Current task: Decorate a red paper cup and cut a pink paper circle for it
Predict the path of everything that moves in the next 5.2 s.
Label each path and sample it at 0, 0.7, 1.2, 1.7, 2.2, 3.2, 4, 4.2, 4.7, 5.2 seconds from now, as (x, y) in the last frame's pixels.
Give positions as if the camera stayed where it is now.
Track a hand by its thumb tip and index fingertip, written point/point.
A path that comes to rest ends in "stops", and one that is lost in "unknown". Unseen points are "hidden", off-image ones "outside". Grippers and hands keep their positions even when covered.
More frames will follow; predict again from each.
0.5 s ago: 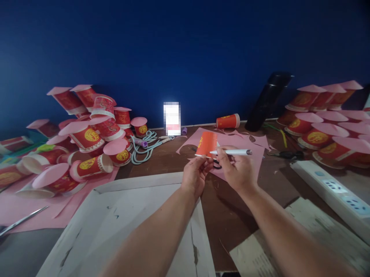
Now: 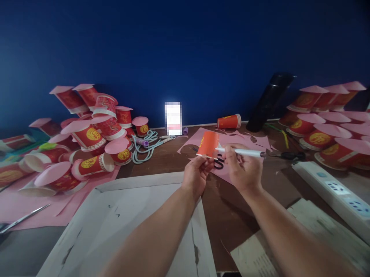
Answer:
red paper cup with gold emblem: (209, 145) (208, 145) (209, 145) (204, 141) (207, 141) (224, 145) (202, 139) (203, 138) (202, 136) (198, 131)
white marker pen: (240, 152) (233, 153) (233, 152) (237, 153) (234, 153) (247, 148) (240, 148) (236, 151) (233, 145) (224, 148)
left hand: (205, 156)/(205, 157) (205, 156)/(206, 157) (206, 155)/(206, 157) (208, 154)/(209, 156) (212, 155)/(213, 155) (206, 143)/(218, 144) (193, 133)/(196, 134) (196, 133)/(197, 134) (195, 131)/(198, 130) (189, 129)/(193, 127)
right hand: (227, 148)/(222, 149) (220, 150)/(217, 154) (220, 150)/(218, 150) (226, 145)/(226, 140) (221, 147)/(224, 141) (238, 138)/(231, 138) (232, 144)/(229, 137) (226, 150)/(224, 140) (224, 142)/(221, 132) (216, 143)/(216, 131)

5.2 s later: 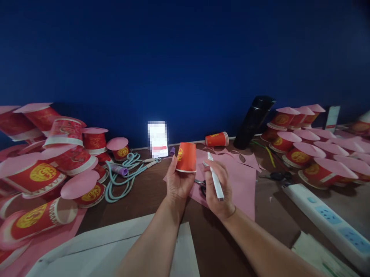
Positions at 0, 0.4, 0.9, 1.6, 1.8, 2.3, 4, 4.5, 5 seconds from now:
red paper cup with gold emblem: (186, 157) (187, 159) (191, 157) (186, 155) (187, 155) (192, 155) (199, 156) (204, 158) (203, 158)
white marker pen: (216, 182) (211, 184) (209, 181) (213, 173) (210, 179) (208, 177) (218, 165) (220, 165) (221, 165)
right hand: (207, 174)/(206, 162) (203, 178)/(201, 165) (202, 179)/(201, 165) (205, 172)/(203, 162) (199, 176)/(201, 166) (201, 175)/(200, 167) (206, 162)/(215, 149) (213, 159)/(210, 151) (216, 158)/(211, 152)

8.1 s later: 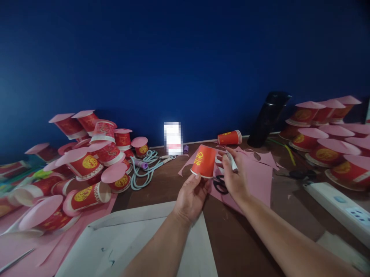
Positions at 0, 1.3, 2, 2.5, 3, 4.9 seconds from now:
red paper cup with gold emblem: (204, 162) (196, 158) (194, 159) (195, 160) (197, 160) (202, 158)
white marker pen: (231, 161) (221, 179) (218, 178) (219, 177) (218, 177) (228, 162)
left hand: (201, 173)/(202, 169) (194, 171)/(196, 166) (194, 171)/(196, 168) (194, 172)/(195, 168) (197, 172)/(199, 167) (199, 173)/(201, 171)
right hand: (225, 157)/(226, 148) (209, 176)/(205, 170) (207, 176)/(203, 172) (208, 175)/(204, 171) (208, 175)/(204, 170) (221, 156)/(218, 151)

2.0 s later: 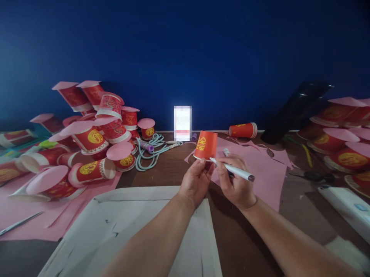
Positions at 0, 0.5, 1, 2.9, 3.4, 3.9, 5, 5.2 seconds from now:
red paper cup with gold emblem: (206, 146) (206, 148) (209, 148) (215, 147) (217, 148) (222, 152) (214, 146) (209, 146)
white marker pen: (232, 169) (234, 169) (232, 168) (243, 154) (241, 155) (240, 156) (235, 158) (243, 155)
left hand: (205, 159)/(207, 156) (205, 160)/(206, 156) (208, 161)/(210, 156) (210, 162)/(212, 160) (210, 163)/(214, 161) (221, 167)/(222, 163) (211, 145)/(215, 144) (210, 144)/(211, 142)
right hand: (219, 165)/(216, 161) (221, 165)/(218, 160) (221, 164)/(217, 159) (237, 147)/(232, 142) unknown

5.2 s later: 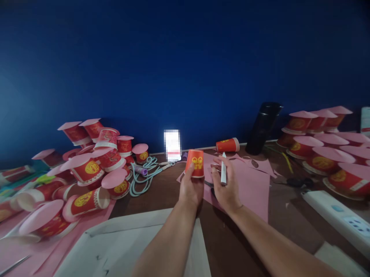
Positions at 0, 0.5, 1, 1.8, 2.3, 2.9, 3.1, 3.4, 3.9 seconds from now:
white marker pen: (224, 169) (219, 175) (218, 176) (218, 179) (218, 178) (221, 175) stops
right hand: (213, 168)/(218, 156) (212, 173)/(211, 161) (211, 173)/(208, 164) (209, 175)/(206, 165) (210, 175)/(209, 164) stops

